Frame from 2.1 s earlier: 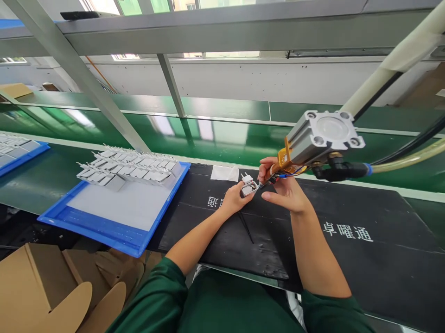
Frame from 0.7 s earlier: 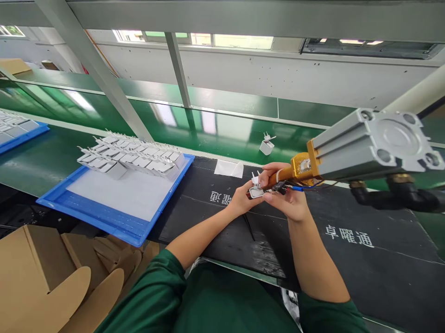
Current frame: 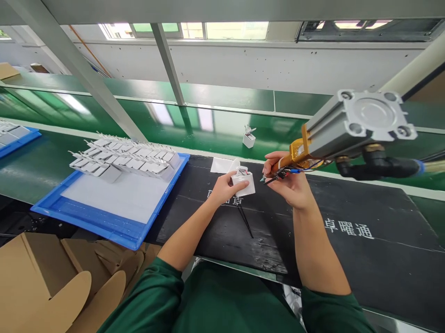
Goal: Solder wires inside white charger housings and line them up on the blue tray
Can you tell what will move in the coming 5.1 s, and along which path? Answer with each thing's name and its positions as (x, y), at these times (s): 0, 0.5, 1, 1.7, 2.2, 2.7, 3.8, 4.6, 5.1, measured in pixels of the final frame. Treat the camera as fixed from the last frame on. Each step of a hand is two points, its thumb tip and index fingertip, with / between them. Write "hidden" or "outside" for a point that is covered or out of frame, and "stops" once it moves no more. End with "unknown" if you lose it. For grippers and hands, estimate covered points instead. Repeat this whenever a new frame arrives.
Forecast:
hanging pneumatic dispenser with silver cylinder and orange nozzle: (314, 144) (318, 145) (321, 146) (343, 144) (339, 140) (345, 123) (349, 141) (330, 145) (322, 143)
white charger housing: (243, 182) (241, 180) (240, 181) (242, 183) (196, 161) (194, 164) stops
white charger housing: (249, 139) (249, 139) (249, 139) (249, 139) (249, 139) (203, 115) (264, 188) (249, 183) (249, 183)
left hand: (249, 183)/(248, 175) (247, 186)/(244, 179) (242, 181)/(246, 171) (245, 189)/(242, 177) (200, 164)/(193, 156) (210, 132)/(205, 129) (257, 200)/(270, 191) (256, 190)/(253, 179) (256, 191)/(253, 185)
right hand: (265, 180)/(266, 158) (267, 179)/(268, 158) (268, 178)/(269, 158) (268, 178)/(268, 162) (270, 178)/(270, 160) (273, 178)/(269, 167) (280, 170)/(276, 153) (257, 184)/(262, 160) (259, 183)/(263, 159)

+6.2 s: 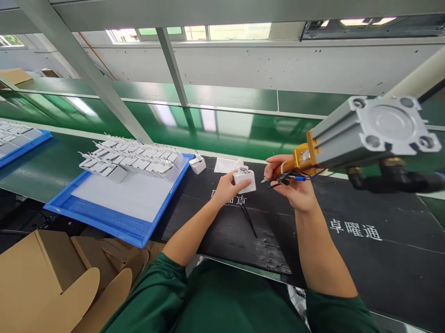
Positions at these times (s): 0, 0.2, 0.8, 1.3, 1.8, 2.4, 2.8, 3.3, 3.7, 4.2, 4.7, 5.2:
hanging pneumatic dispenser with silver cylinder and orange nozzle: (324, 148) (326, 141) (359, 142) (385, 136) stops
white charger housing: (245, 180) (246, 185) (249, 182) (252, 185) (249, 183) (258, 197) (259, 197) (258, 196) (255, 193) (257, 199) (256, 200) (249, 193)
black tweezers: (250, 221) (250, 221) (250, 221) (248, 213) (248, 220) (272, 204) (271, 204) (271, 205) (285, 207) (284, 208) (275, 211) (261, 212)
left hand: (251, 181)/(248, 175) (254, 184)/(252, 178) (257, 193)/(252, 182) (259, 193)/(253, 182) (255, 191)/(249, 184) (262, 204)/(256, 194) (261, 204)/(257, 194) (257, 200)/(262, 187) (259, 202)/(256, 192) (260, 209)/(260, 197) (258, 210)/(256, 200) (256, 195)/(254, 185)
right hand: (270, 184)/(268, 163) (276, 174)/(277, 159) (303, 178)/(309, 169) (250, 216)/(251, 215) (253, 224)/(250, 223) (273, 208)/(268, 205) (272, 208)/(267, 207) (272, 209)/(269, 208) (278, 206)/(276, 204) (279, 209)/(278, 208) (279, 211)/(274, 212) (265, 217)/(259, 214)

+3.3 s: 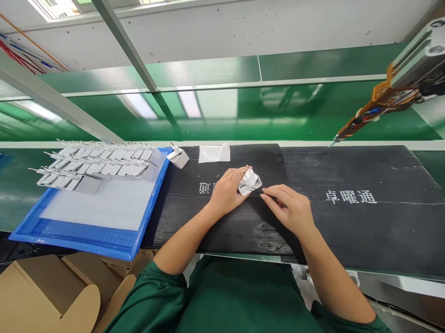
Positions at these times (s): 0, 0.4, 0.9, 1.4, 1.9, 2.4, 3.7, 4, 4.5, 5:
white charger housing: (179, 157) (179, 157) (179, 157) (179, 157) (179, 157) (179, 157) hidden hidden (150, 178) (135, 193)
white charger housing: (249, 182) (245, 179) (248, 185) (247, 186) (239, 180) (243, 179) (188, 157) (188, 159) (169, 181) (151, 192)
black tweezers: (263, 191) (278, 190) (277, 191) (268, 196) (255, 198) stops
left hand: (248, 187)/(252, 172) (251, 188)/(246, 178) (252, 195)/(251, 182) (250, 197)/(247, 186) (246, 180)/(244, 170) (244, 181)/(250, 166) (194, 162)/(181, 141) (194, 163)/(182, 146) (135, 169)/(156, 160) (137, 191)/(128, 178)
right hand: (264, 194)/(261, 195) (270, 190)/(268, 188) (272, 193)/(271, 192) (272, 195)/(268, 197) (259, 202)/(253, 200) (258, 200)/(253, 198) (257, 200)/(252, 199) (257, 200)/(252, 199) (258, 201)/(253, 198) (259, 202)/(255, 196)

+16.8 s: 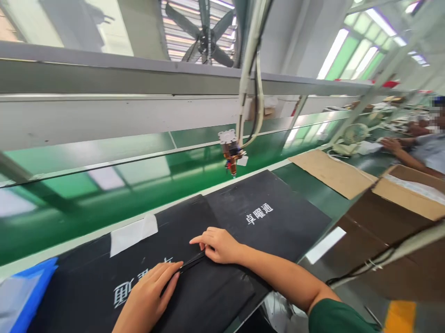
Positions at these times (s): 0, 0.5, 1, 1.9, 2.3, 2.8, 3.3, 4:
white charger housing: hidden hidden hidden (212, 168) (195, 213) (183, 244) (178, 246) (160, 259)
right hand: (207, 246)/(190, 244) (205, 244)/(189, 242) (207, 244)/(189, 243) (205, 163)/(208, 158) (195, 224)/(193, 214) (182, 262)/(178, 241) (181, 262)/(178, 240) (236, 175)/(244, 162)

